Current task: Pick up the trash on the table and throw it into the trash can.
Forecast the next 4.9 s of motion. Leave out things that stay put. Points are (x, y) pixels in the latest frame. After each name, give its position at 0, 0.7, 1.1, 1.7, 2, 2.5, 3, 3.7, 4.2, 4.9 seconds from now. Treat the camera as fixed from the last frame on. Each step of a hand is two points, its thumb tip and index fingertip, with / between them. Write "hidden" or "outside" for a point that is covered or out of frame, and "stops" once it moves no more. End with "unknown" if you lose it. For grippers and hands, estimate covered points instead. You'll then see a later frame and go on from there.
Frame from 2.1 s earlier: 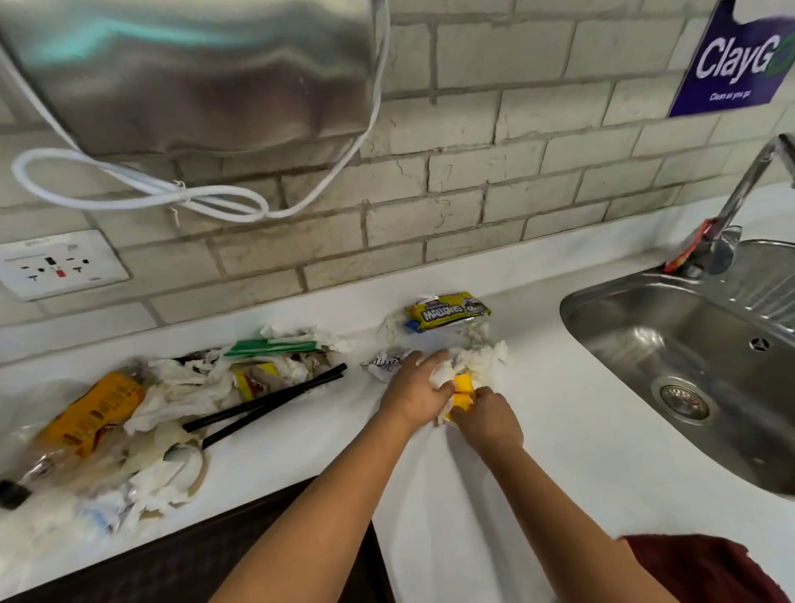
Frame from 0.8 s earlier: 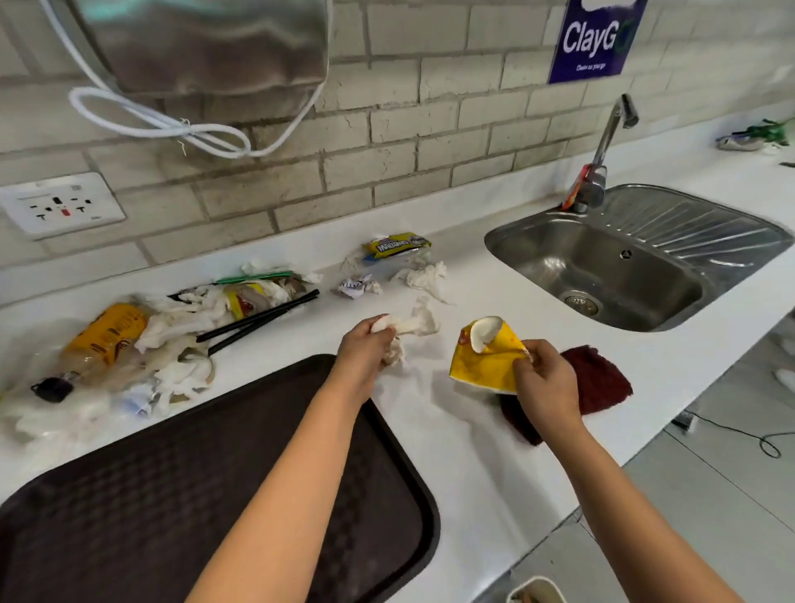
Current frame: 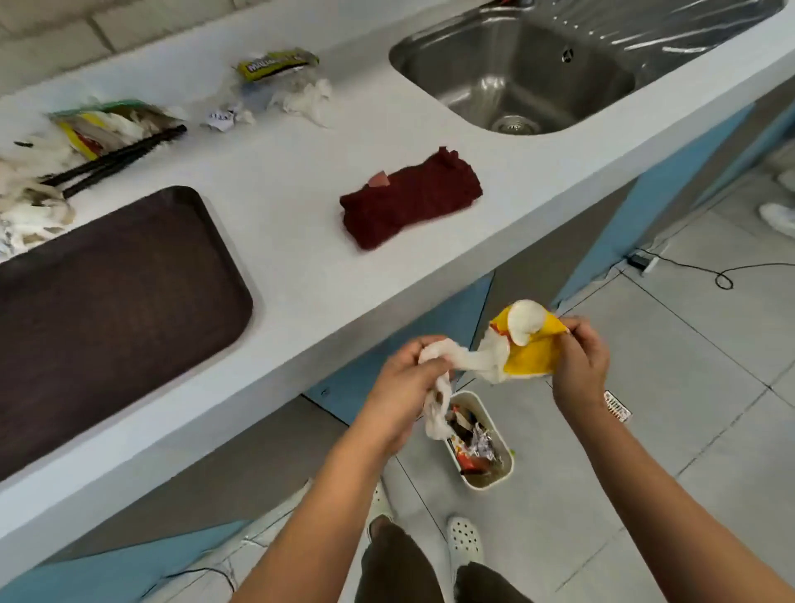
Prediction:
crushed yellow paper cup: (528, 339) (519, 444) (497, 450) (474, 461) (480, 457) (481, 464) stops
long crumpled white tissue: (450, 367) (453, 446) (459, 443) (463, 414) stops
crumpled printed paper: (226, 118) (226, 118) (226, 118) (226, 118) (226, 118) (226, 118) (226, 118) (226, 118) (226, 118) (244, 119)
left hand: (443, 359)/(453, 344) (449, 443)/(455, 434) (459, 442)/(465, 434) (462, 440)/(464, 431) (457, 436)/(463, 429) (480, 407)/(491, 397) (449, 292)/(461, 267) (156, 162)/(161, 148) (188, 142)/(193, 129) (241, 119)/(249, 114)
right hand: (556, 336)/(542, 331) (528, 458)/(528, 453) (504, 453)/(501, 454) (474, 469)/(482, 448) (478, 457)/(487, 441) (503, 426)/(498, 414) (482, 277)/(473, 266) (286, 188)/(276, 178) (329, 133)/(323, 129) (315, 114)/(297, 107)

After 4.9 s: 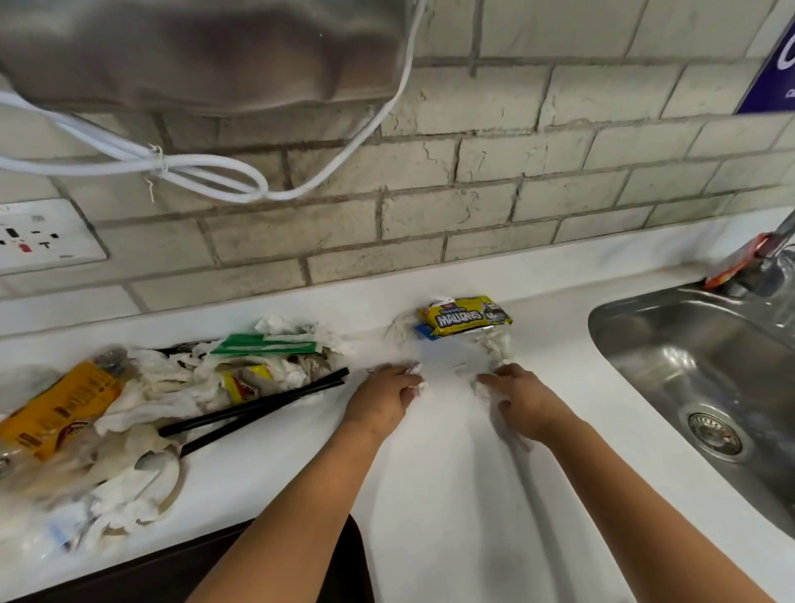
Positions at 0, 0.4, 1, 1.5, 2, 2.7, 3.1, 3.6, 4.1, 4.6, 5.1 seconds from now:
crumpled printed paper: (414, 377) (410, 405) (451, 530) outside outside outside outside outside outside hidden hidden
crumpled white tissue: (484, 383) (497, 410) (584, 535) outside outside outside outside outside stops
left hand: (414, 384)/(421, 371) (402, 409)/(404, 404) (442, 538)/(445, 519) outside outside outside outside outside outside outside (451, 418)/(458, 397)
right hand: (505, 400)/(478, 376) (518, 426)/(499, 416) (589, 548)/(584, 545) outside outside outside outside outside outside outside (527, 422)/(516, 397)

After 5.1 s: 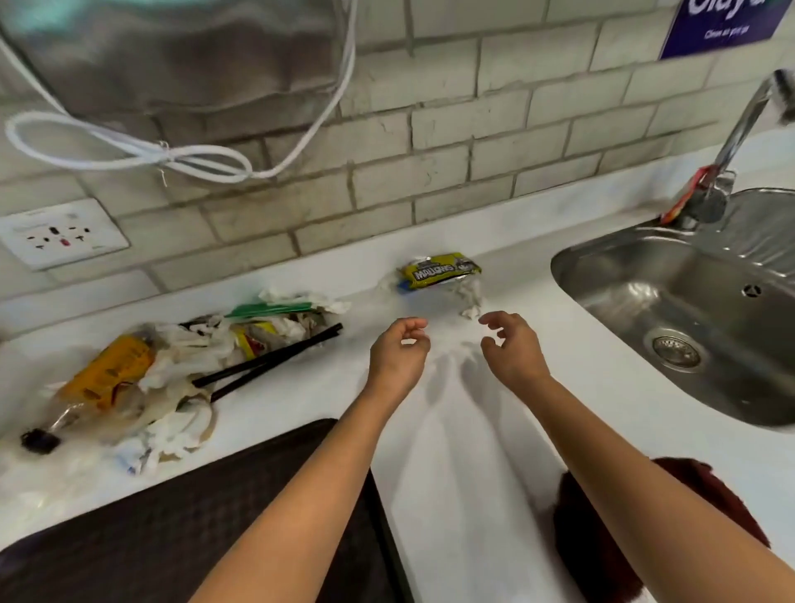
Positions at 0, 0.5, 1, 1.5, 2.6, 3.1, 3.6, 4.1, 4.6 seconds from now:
yellow snack wrapper: (440, 270) (448, 265) (450, 272) (419, 255) (601, 425) outside outside outside outside
small white tissue wad: (468, 300) (468, 301) (468, 302) (479, 311) (724, 479) outside outside outside outside
left hand: (422, 337)/(428, 322) (443, 287)/(448, 267) (423, 278)/(435, 263) (388, 267)/(398, 251) (569, 474)/(587, 417) outside outside outside outside
right hand: (488, 338)/(479, 321) (455, 302)/(455, 280) (472, 305)/(467, 296) (494, 313)/(492, 311) (709, 469)/(731, 447) outside outside outside outside

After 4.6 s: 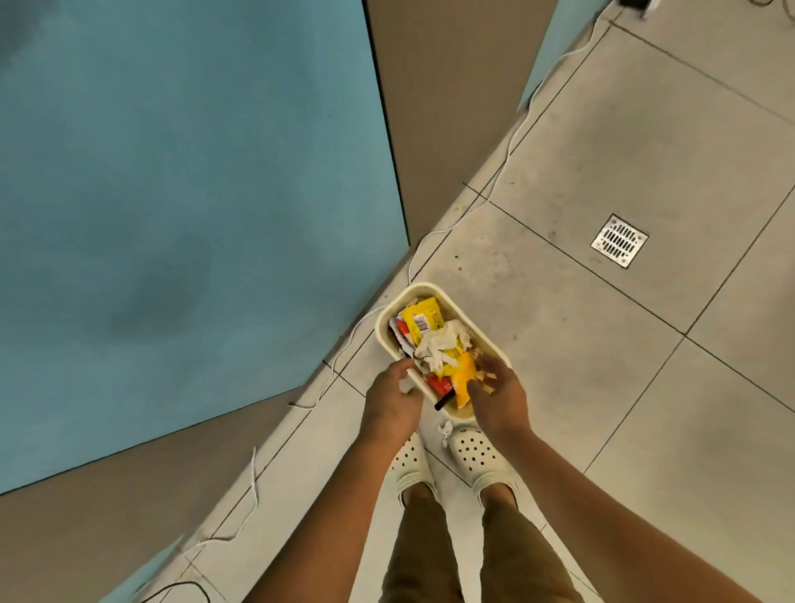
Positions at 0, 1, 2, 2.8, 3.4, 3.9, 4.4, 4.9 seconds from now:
blue snack wrapper: outside outside outside outside hidden hidden hidden (535, 355)

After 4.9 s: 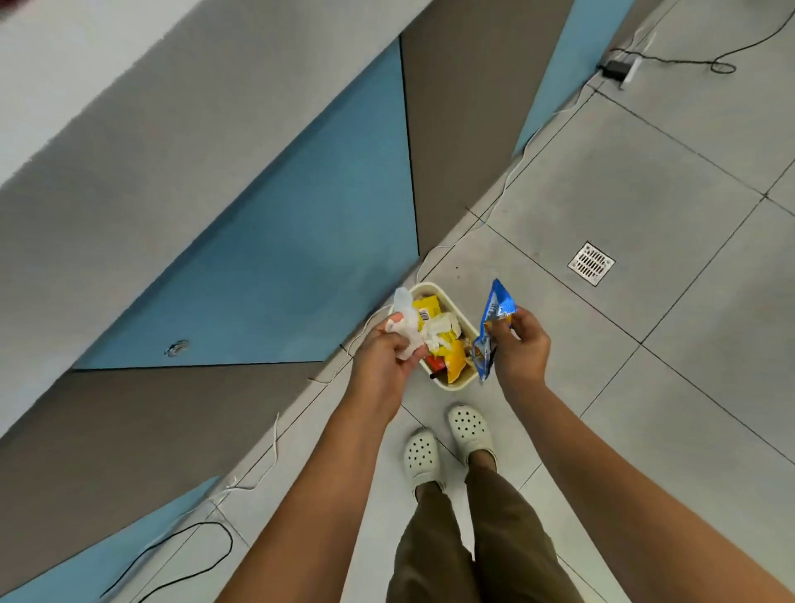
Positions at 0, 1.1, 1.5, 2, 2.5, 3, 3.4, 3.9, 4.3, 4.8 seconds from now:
blue snack wrapper: (493, 326) (451, 336) (457, 352) stops
thin white tissue scrap: (405, 322) (427, 322) stops
left hand: (404, 346)/(406, 316) (432, 329)/(428, 315) (412, 359)/(413, 345) (424, 326)/(426, 298) outside unknown
right hand: (495, 323)/(496, 309) (445, 352)/(450, 331) (466, 367)/(459, 350) (476, 328)/(459, 306) outside unknown

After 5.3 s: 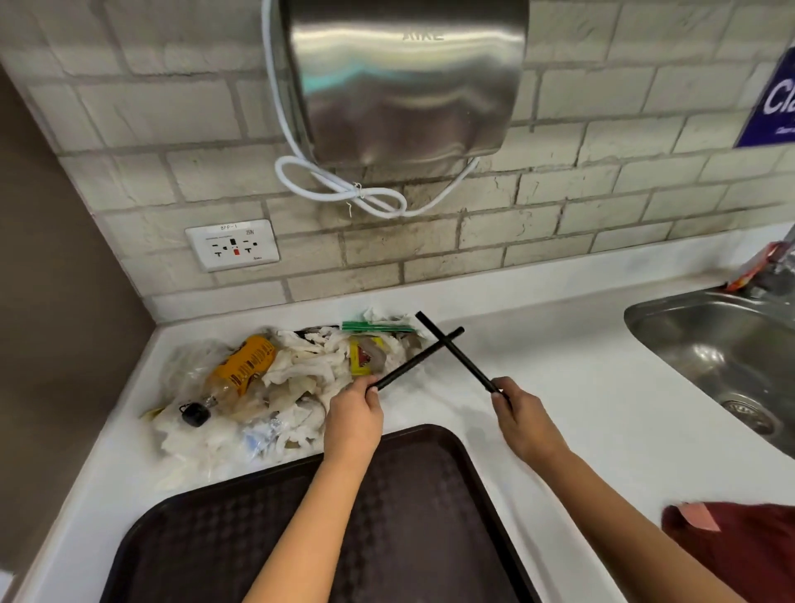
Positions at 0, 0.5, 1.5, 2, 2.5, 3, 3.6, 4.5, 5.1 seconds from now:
black straw: (460, 354) (626, 407) outside outside outside outside outside hidden hidden
black straw: (416, 359) (535, 398) outside outside outside outside outside hidden hidden
left hand: (370, 384)/(375, 371) (497, 477)/(511, 458) outside outside outside outside outside outside (347, 573)/(354, 542)
right hand: (495, 391)/(488, 390) (672, 488)/(653, 474) outside outside outside outside outside outside (478, 541)/(468, 517)

